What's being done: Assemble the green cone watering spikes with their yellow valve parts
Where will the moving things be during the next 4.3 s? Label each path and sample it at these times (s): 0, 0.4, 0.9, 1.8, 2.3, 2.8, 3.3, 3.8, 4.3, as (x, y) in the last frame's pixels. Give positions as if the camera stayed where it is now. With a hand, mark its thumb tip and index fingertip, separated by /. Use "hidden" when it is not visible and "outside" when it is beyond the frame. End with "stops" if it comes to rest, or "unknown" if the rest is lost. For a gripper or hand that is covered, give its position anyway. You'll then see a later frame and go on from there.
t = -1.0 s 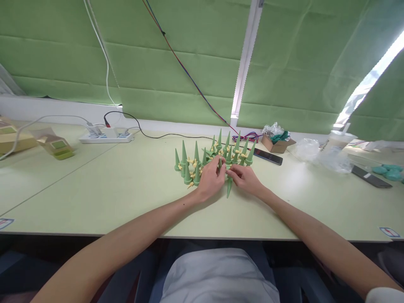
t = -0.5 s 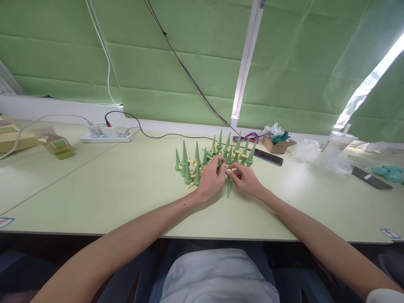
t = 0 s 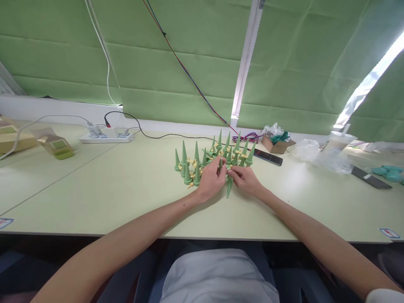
right hand: (228, 170)/(238, 179) (227, 172)/(229, 174) (228, 171)/(237, 179) (227, 173)/(231, 178) (226, 172)/(229, 175) (228, 173)/(229, 176) (228, 173)/(230, 178) (228, 173)/(235, 180) (227, 171)/(234, 178)

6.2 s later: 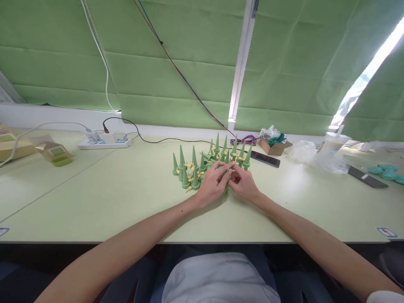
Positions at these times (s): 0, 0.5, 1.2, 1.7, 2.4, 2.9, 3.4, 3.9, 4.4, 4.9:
green cone watering spike: (225, 172) (227, 169) (237, 169) (235, 160) (202, 160) stops
green cone watering spike: (227, 190) (227, 190) (228, 183) (232, 187) (234, 184) stops
left hand: (230, 171)/(236, 163) (229, 171)/(229, 161) (227, 190)/(229, 182) (228, 193)/(234, 191) (231, 192)/(237, 195) (231, 193)/(237, 197) stops
right hand: (228, 178)/(229, 176) (230, 172)/(238, 179) (239, 168)/(243, 173) (230, 159)/(233, 163) (197, 149)/(198, 154) (206, 151)/(201, 151) (208, 160)/(202, 156) (212, 159)/(205, 158) (216, 162)/(206, 159) (212, 160)/(206, 156)

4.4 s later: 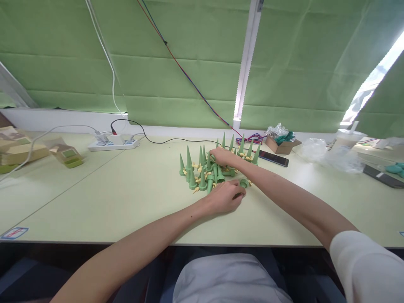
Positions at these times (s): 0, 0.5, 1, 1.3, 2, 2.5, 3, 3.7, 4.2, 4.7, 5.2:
green cone watering spike: (243, 184) (243, 184) (243, 185) (243, 185) (245, 186) (239, 179) (238, 179) (238, 179) (234, 176) (232, 172) (231, 172)
small yellow valve: hidden hidden hidden hidden (238, 166) (239, 167) (242, 180) (242, 179) (237, 173) (235, 168) (234, 169)
left hand: (240, 195)/(245, 199) (241, 195)/(245, 199) (241, 195)/(244, 200) (242, 196)/(245, 199) (242, 190)/(248, 195) (242, 177)/(237, 185) (241, 180)/(233, 187) (241, 180)/(234, 187) (234, 170)/(229, 178) (232, 167)/(231, 173) (233, 167)/(230, 175)
right hand: (222, 161)/(212, 158) (218, 159)/(212, 156) (217, 160)/(213, 158) (215, 158)/(213, 157) (238, 167)/(234, 167) (241, 168)/(238, 169) (246, 180)/(243, 182) (249, 181)/(245, 184) (238, 173)/(237, 176) (236, 169)/(234, 171) (235, 171)/(234, 169)

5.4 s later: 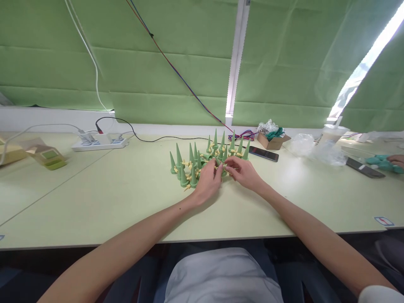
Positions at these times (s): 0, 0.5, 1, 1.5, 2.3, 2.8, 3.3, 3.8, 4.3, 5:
green cone watering spike: (222, 169) (223, 167) (225, 168) (225, 168) (224, 169) (223, 167) (223, 166) (225, 166) (229, 174) (227, 164)
small yellow valve: (225, 166) (227, 165) (228, 165) (228, 163) (227, 165) (228, 164) (228, 163) (230, 163) stops
left hand: (224, 164)/(221, 171) (228, 167)/(222, 176) (230, 171)/(223, 179) (230, 168)/(223, 176) (227, 166)/(221, 174) (224, 175)/(226, 163) (222, 163)/(220, 164) (225, 163)/(224, 162) (229, 172)/(226, 163) (226, 166)/(222, 160)
right hand: (226, 167)/(225, 166) (228, 165)/(226, 167) (226, 166)/(226, 167) (227, 162)/(229, 167) (226, 164)/(234, 176) (226, 161)/(234, 173) (227, 160)/(234, 171) (230, 158)/(235, 169) (229, 160)/(237, 172) (234, 155)/(238, 168)

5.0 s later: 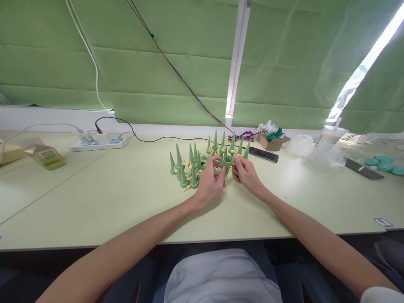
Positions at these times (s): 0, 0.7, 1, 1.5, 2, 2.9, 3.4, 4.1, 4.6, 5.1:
green cone watering spike: (227, 165) (226, 168) (228, 170) (228, 169) (223, 166) (231, 169) (231, 173) (227, 166) (227, 166) (228, 170)
left hand: (226, 167)/(223, 161) (222, 162)/(227, 181) (226, 164)/(225, 179) (231, 175)/(229, 176) (225, 171)/(228, 165) (227, 162)/(226, 175) (231, 169)/(226, 170) (229, 171)/(227, 160) (222, 159)/(229, 176) (227, 164)/(231, 176)
right hand: (234, 156)/(238, 168) (232, 160)/(238, 172) (231, 159)/(237, 172) (228, 163)/(237, 175) (228, 160)/(233, 173) (233, 157)/(236, 169) stops

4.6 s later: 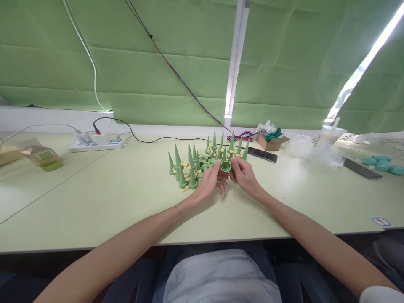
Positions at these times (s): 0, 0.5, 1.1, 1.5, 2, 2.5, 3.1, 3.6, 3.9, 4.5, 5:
left hand: (221, 160)/(228, 177) (225, 164)/(230, 177) (232, 174)/(229, 172) (228, 174)/(230, 172) (225, 170)/(223, 163) (224, 164)/(226, 181) (229, 168)/(225, 179) (230, 173)/(222, 176) (228, 174)/(225, 174) (226, 172)/(226, 170) (225, 172)/(225, 165)

